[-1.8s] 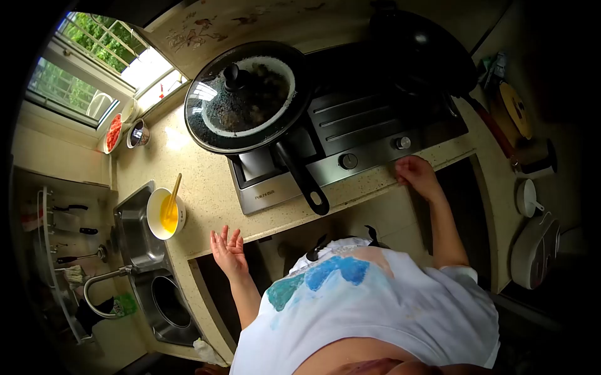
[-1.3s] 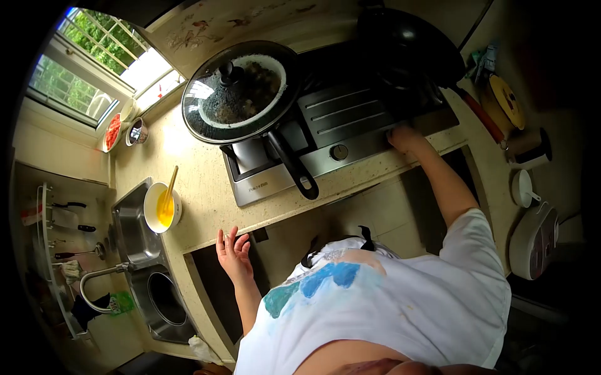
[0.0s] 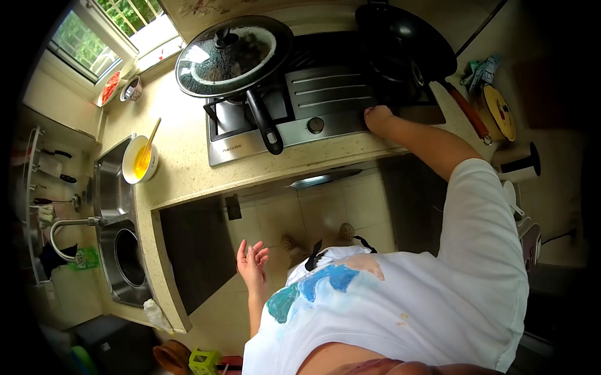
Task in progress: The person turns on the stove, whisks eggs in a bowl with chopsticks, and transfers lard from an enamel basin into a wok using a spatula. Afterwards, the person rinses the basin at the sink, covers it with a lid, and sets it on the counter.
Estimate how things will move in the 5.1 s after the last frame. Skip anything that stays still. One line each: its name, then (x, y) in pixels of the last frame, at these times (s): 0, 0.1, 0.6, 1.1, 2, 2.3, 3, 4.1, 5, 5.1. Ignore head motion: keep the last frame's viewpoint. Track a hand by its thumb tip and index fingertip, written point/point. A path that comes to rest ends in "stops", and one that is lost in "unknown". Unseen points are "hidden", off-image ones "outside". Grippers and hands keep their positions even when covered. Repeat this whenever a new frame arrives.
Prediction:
left hand: (249, 248)/(245, 241) (255, 248)/(249, 240) (264, 256)/(260, 252) (260, 261)/(258, 258) (256, 270)/(255, 269) (258, 272)/(256, 271) (273, 275)/(270, 274) (291, 277)/(285, 275) (274, 287)/(270, 284) (272, 288)/(266, 285)
right hand: (378, 127)/(371, 110) (378, 127)/(371, 110) (374, 122)/(370, 112) (374, 122)/(370, 112) (375, 122)/(371, 111) (375, 127)/(369, 115) (377, 126)/(374, 122) (374, 132)/(374, 129) (380, 131)/(377, 123) (379, 131)/(375, 122)

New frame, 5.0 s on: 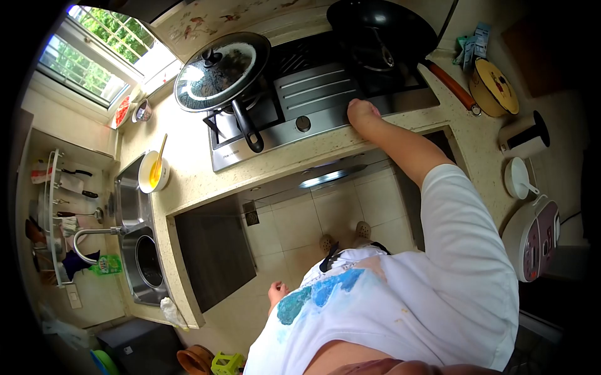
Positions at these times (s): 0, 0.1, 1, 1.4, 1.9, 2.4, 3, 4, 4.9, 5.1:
long metal spatula: (384, 50) (384, 50) (384, 50) (384, 50) (416, 20) (422, 37) (405, 29) (405, 37) outside (113, 110)
left hand: (283, 284)/(280, 281) (281, 285)/(277, 283) (272, 276)/(269, 273) (275, 270)/(272, 268) (296, 257)/(292, 257) (310, 245)/(305, 246) (320, 247)/(314, 248) (324, 252)/(320, 254) (302, 272)/(298, 272) (279, 285)/(278, 285)
right hand: (370, 121)/(366, 114) (369, 121)/(365, 113) (371, 137)/(374, 130) (378, 74)/(381, 57) (444, 25)/(442, 24) (446, 32)/(453, 33) (435, 30)/(438, 28) (435, 38)/(439, 39) outside (133, 88)/(141, 83)

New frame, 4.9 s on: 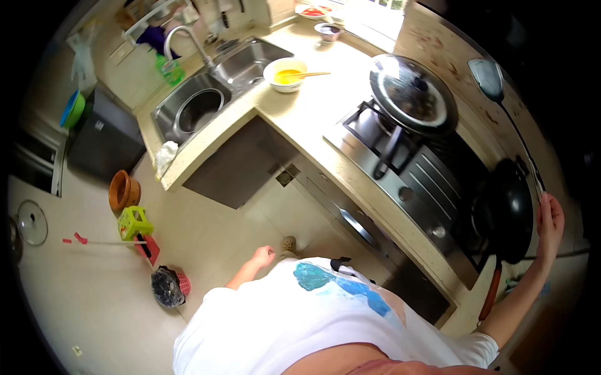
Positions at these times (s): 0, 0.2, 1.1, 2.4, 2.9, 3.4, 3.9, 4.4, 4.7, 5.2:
long metal spatula: (517, 134) (360, 24) (316, 76) (513, 256) (517, 250) (519, 217) (510, 165) (537, 251) (514, 255) (507, 256)
left hand: (272, 256)/(270, 252) (247, 241)/(245, 240) (236, 234)/(235, 233) (299, 252)/(296, 248) (325, 230)/(324, 228) (312, 224)/(310, 222) (321, 225)/(321, 223) (315, 231)/(314, 228) (321, 230)/(321, 226) (332, 230)/(333, 226)
right hand: (543, 193)/(538, 198) (409, 55)/(413, 58) (343, 121)/(346, 111) (533, 272)/(532, 275) (536, 267)/(535, 268) (531, 242)/(527, 243) (540, 232)/(551, 221) (535, 285)/(543, 280) (516, 288)/(522, 283) (485, 318)/(494, 316)

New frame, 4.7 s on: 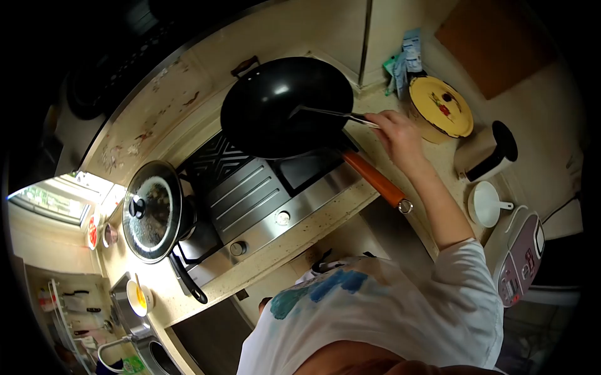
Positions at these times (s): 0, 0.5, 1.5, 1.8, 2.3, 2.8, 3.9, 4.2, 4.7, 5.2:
long metal spatula: (335, 113) (335, 124) (335, 124) (335, 124) (335, 124) (335, 124) (340, 120) (335, 127) (332, 128) (326, 131)
left hand: (278, 298)/(275, 296) (280, 289)/(277, 286) (295, 315)/(290, 314) (288, 315)/(286, 314) (277, 323)/(275, 323) (272, 318)/(270, 317) (288, 320)/(285, 320) (291, 316)/(288, 316) (304, 316)/(301, 317) (299, 326)/(297, 326)
right hand: (377, 128)/(373, 117) (407, 177)/(411, 160) (374, 252)/(371, 249) (353, 263)/(349, 259) (332, 281)/(328, 275) (316, 307)/(308, 297) (384, 132)/(377, 120) (377, 148)/(373, 130) (387, 129)/(381, 113) (363, 141)/(356, 122)

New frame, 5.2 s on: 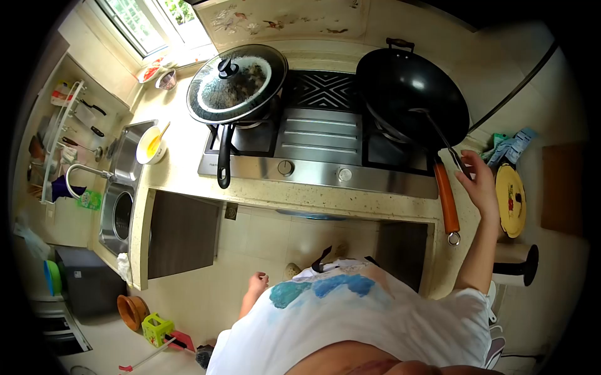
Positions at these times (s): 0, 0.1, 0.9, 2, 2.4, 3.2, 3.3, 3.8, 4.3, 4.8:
long metal spatula: (443, 138) (440, 135) (437, 141) (473, 218) (467, 221) (446, 251) stops
left hand: (267, 276)/(264, 274) (262, 279)/(259, 277) (257, 283)/(255, 282) (260, 266)/(257, 264) (253, 282)/(251, 281) (241, 293)/(240, 292) (239, 297)/(238, 296) (237, 312)/(236, 310) (237, 292)/(236, 291) (255, 291)/(253, 290)
right hand: (461, 168)/(466, 151) (456, 169)/(458, 153) (458, 167)/(459, 152) (463, 246)/(467, 246) (451, 251)/(458, 250) (360, 246)/(360, 239) (350, 245)/(349, 238) (293, 250)/(292, 244) (324, 248)/(324, 244) (318, 233)/(318, 231)

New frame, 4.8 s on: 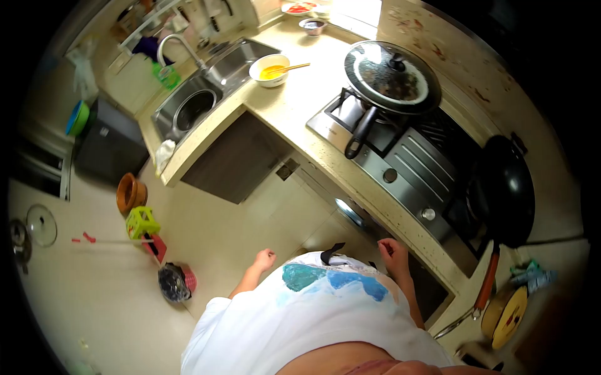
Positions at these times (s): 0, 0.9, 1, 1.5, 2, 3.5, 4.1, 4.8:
pair of wooden chopsticks: (288, 68) (288, 68) (288, 68) (285, 54) (280, 67) (282, 75) stops
left hand: (275, 255)/(273, 253) (216, 244)/(216, 244) (219, 234)/(219, 233) (218, 136)/(220, 133) (247, 76)/(251, 76) (253, 73)/(255, 71) (250, 126)/(258, 130) (310, 239)/(313, 237)
right hand: (382, 246)/(382, 244) (275, 101)/(281, 99) (287, 87)/(300, 87) (285, 42)/(283, 46) (277, 58)/(278, 61) (276, 90)/(281, 90) (264, 191)/(269, 189) (346, 341)/(341, 337)

